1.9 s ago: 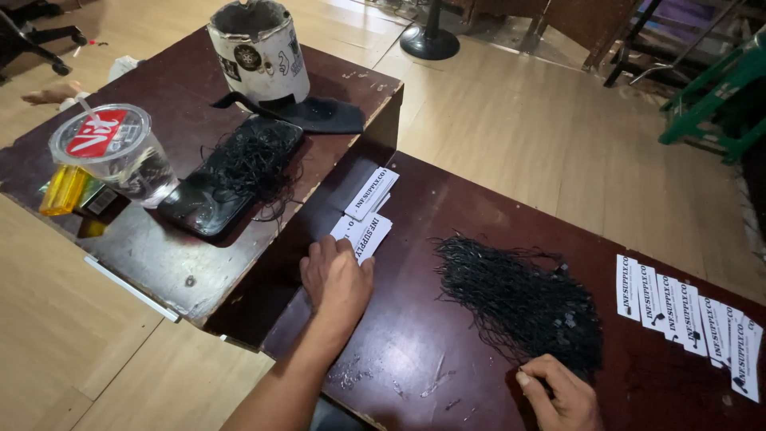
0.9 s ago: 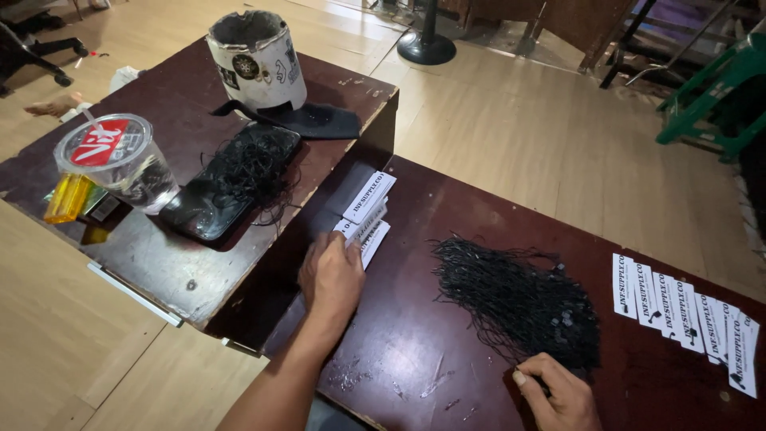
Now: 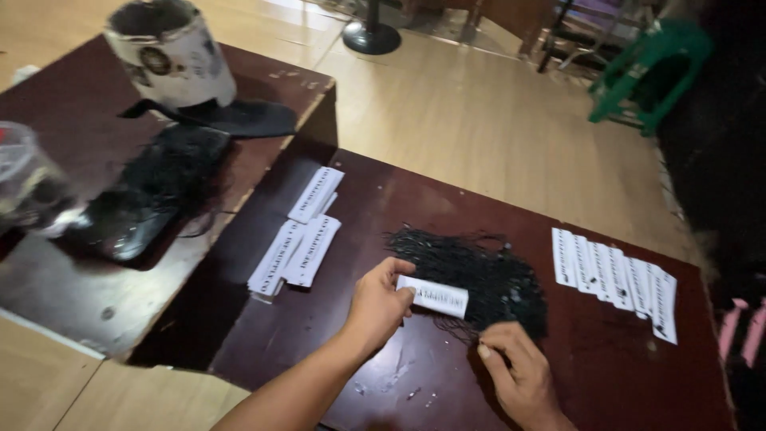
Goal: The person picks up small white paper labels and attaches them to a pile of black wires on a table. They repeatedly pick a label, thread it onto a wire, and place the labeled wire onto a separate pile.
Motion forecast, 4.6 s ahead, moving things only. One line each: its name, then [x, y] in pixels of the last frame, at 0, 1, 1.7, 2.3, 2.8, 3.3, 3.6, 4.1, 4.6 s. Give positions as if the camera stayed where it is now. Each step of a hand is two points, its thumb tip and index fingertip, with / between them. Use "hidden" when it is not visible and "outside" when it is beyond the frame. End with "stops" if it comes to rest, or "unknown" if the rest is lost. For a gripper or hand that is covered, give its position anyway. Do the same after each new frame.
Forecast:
white printed paper label: [433, 297] [491, 324] [483, 355] [481, 364] [471, 368] [485, 351] [521, 315] [530, 307] [526, 303]
thin black tag string: [474, 340] [501, 350] [497, 359] [493, 363] [488, 363] [496, 341] [488, 336] [485, 332] [500, 346]
left hand: [405, 294]/[414, 274] [493, 293]/[497, 302] [497, 332]/[504, 332] [491, 333]/[501, 342] [491, 337]/[482, 344] [475, 328]/[477, 333] [455, 279]/[452, 287] [464, 295]/[460, 300] [486, 337]/[474, 339]
right hand: [485, 346]/[482, 348] [516, 334]/[512, 343] [512, 334]/[509, 342] [504, 340]/[504, 350] [494, 347]/[498, 352] [502, 348]/[505, 349] [517, 341]/[520, 346] [524, 333]/[528, 342] [523, 331]/[527, 338]

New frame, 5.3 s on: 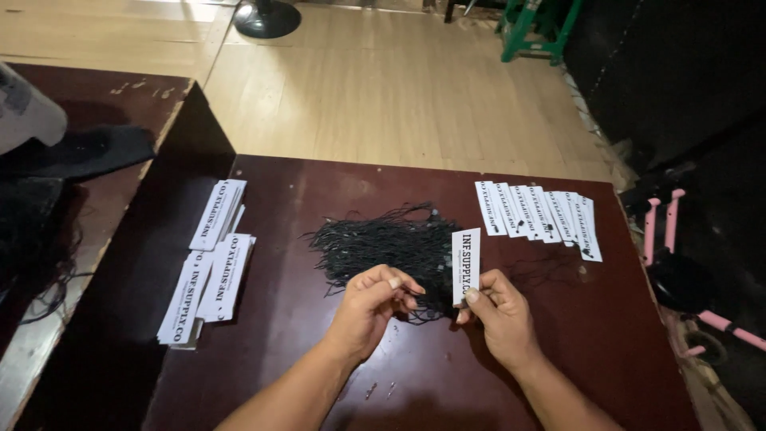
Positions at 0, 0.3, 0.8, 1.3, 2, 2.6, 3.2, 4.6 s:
white printed paper label: [466, 267] [497, 251] [552, 221] [568, 221] [584, 221] [576, 220] stops
thin black tag string: [439, 312] [450, 306] [520, 289] [525, 290] [529, 277] [527, 279] hidden [544, 268]
left hand: [401, 283]/[396, 295] [402, 281]/[397, 293] [444, 339]/[436, 340] [440, 339]/[439, 338] [432, 320]/[435, 325] [434, 318]/[442, 295] [435, 316]/[445, 296] [443, 328]/[448, 310]
right hand: [468, 291]/[471, 298] [495, 277]/[495, 280] [549, 249]/[555, 250] [571, 246]/[584, 241] [593, 248]/[599, 237] [593, 247]/[595, 236] [513, 263]/[507, 256] [471, 320]/[482, 326]

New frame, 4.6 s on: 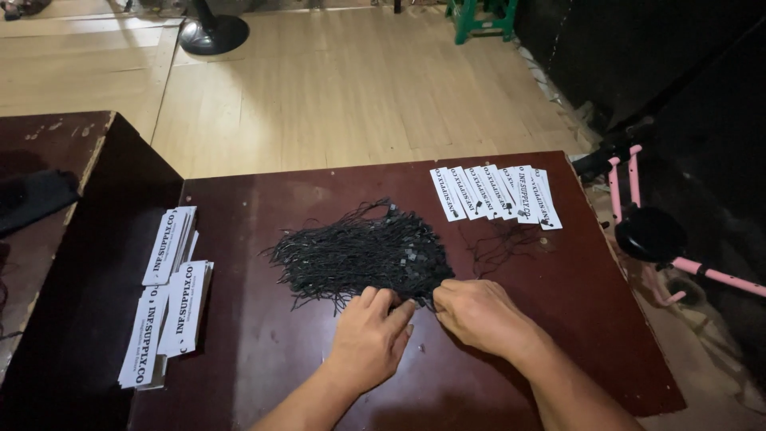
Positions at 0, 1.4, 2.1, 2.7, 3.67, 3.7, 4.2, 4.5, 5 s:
thin black tag string: hidden [443, 290] [405, 307] [412, 292] [410, 341] [410, 341] [398, 340] [400, 340] [398, 325]
left hand: [411, 324]/[413, 305] [391, 302]/[395, 287] [390, 306]/[403, 292] [368, 284]/[369, 279] [400, 324]/[408, 313] [401, 323]/[408, 314] [400, 319]/[403, 275] [401, 320]/[405, 279] [371, 290]/[376, 274]
right hand: [440, 309]/[452, 314] [451, 292]/[453, 287] [408, 320]/[393, 282] [446, 283]/[447, 291] [407, 320]/[404, 306] [406, 321]/[405, 305] [404, 318]/[402, 324] [403, 320]/[403, 324] [409, 305]/[410, 309]

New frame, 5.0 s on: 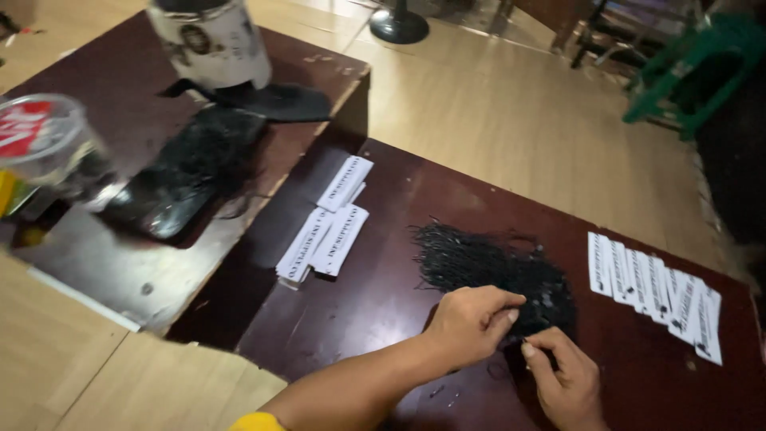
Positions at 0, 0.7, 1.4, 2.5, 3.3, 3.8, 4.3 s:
white printed paper label: [340, 239] [342, 229] [338, 229] [488, 249] [505, 284] [510, 287] [512, 314]
thin black tag string: [509, 357] [485, 348] [462, 328] [490, 336] [489, 342] [498, 348] [499, 346]
left hand: [512, 312]/[522, 301] [350, 246]/[331, 240] [333, 225]/[321, 230] [475, 264]/[485, 250] [498, 294]/[501, 290] [514, 313]/[529, 285] [517, 314]/[491, 307]
right hand: [529, 346]/[527, 350] [499, 346]/[495, 351] [473, 320]/[471, 329] [511, 313]/[505, 319] [509, 318]/[505, 326] [518, 319]/[518, 333] [526, 320]/[524, 332]

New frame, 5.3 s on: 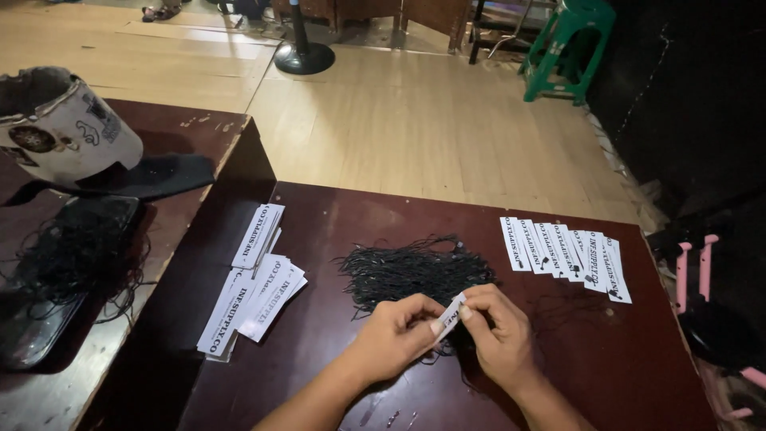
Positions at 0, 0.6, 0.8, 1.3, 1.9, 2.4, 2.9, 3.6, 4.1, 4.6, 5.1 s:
white printed paper label: [446, 318] [432, 338] [430, 336] [431, 337] [428, 338] [427, 336] [425, 342] [430, 353] [431, 353] [422, 359] [419, 361]
left hand: [440, 326]/[445, 324] [448, 330]/[449, 312] [449, 326]/[450, 313] [448, 332]/[451, 308] [444, 323]/[453, 308] [444, 319]/[452, 310] [441, 320]/[449, 310] [443, 322]/[449, 312] [443, 321]/[445, 319] [435, 321]/[434, 328] [437, 319]/[432, 328]
right hand: [466, 306]/[463, 313] [461, 312]/[457, 315] [460, 312]/[456, 315] [456, 312]/[455, 317] [456, 313]/[455, 316] [454, 314]/[453, 316] [455, 314]/[451, 317] [456, 316]/[452, 319] [454, 315]/[451, 318] [447, 323]/[446, 324] [443, 322]/[444, 324]

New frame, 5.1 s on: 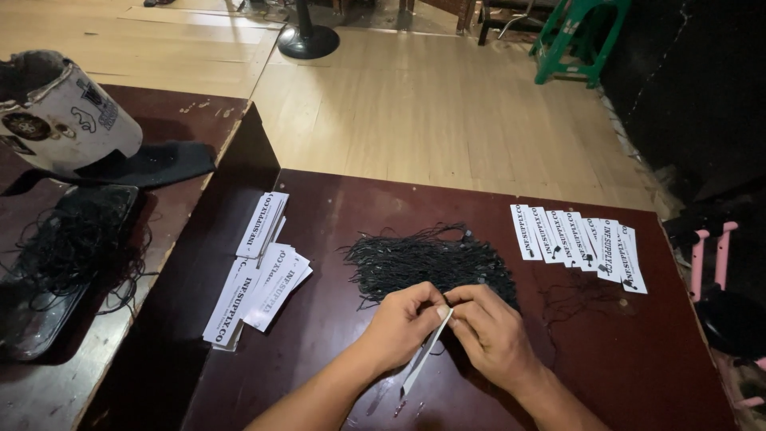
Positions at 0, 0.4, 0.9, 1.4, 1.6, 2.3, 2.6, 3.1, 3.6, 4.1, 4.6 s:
white printed paper label: [426, 352] [427, 354] [433, 356] [439, 357] [441, 356] [440, 358] [438, 358] [424, 360] [415, 341] [430, 305] [441, 289]
left hand: [445, 310]/[439, 319] [443, 312]/[439, 317] [443, 310]/[438, 319] [439, 312]/[439, 319] [441, 312]/[440, 318] [442, 309]/[439, 313] [436, 309]/[437, 313] [431, 291]/[429, 301] [423, 282]/[417, 292] [428, 298]/[428, 297] [437, 303]/[437, 306]
right hand: [451, 314]/[451, 315] [451, 315]/[452, 320] [450, 312]/[453, 320] [450, 313]/[452, 319] [452, 312]/[452, 318] [453, 320]/[444, 299] [451, 323]/[440, 300] [446, 323]/[450, 321] [449, 324]/[453, 326] [459, 315]/[463, 319] [467, 306]/[469, 307]

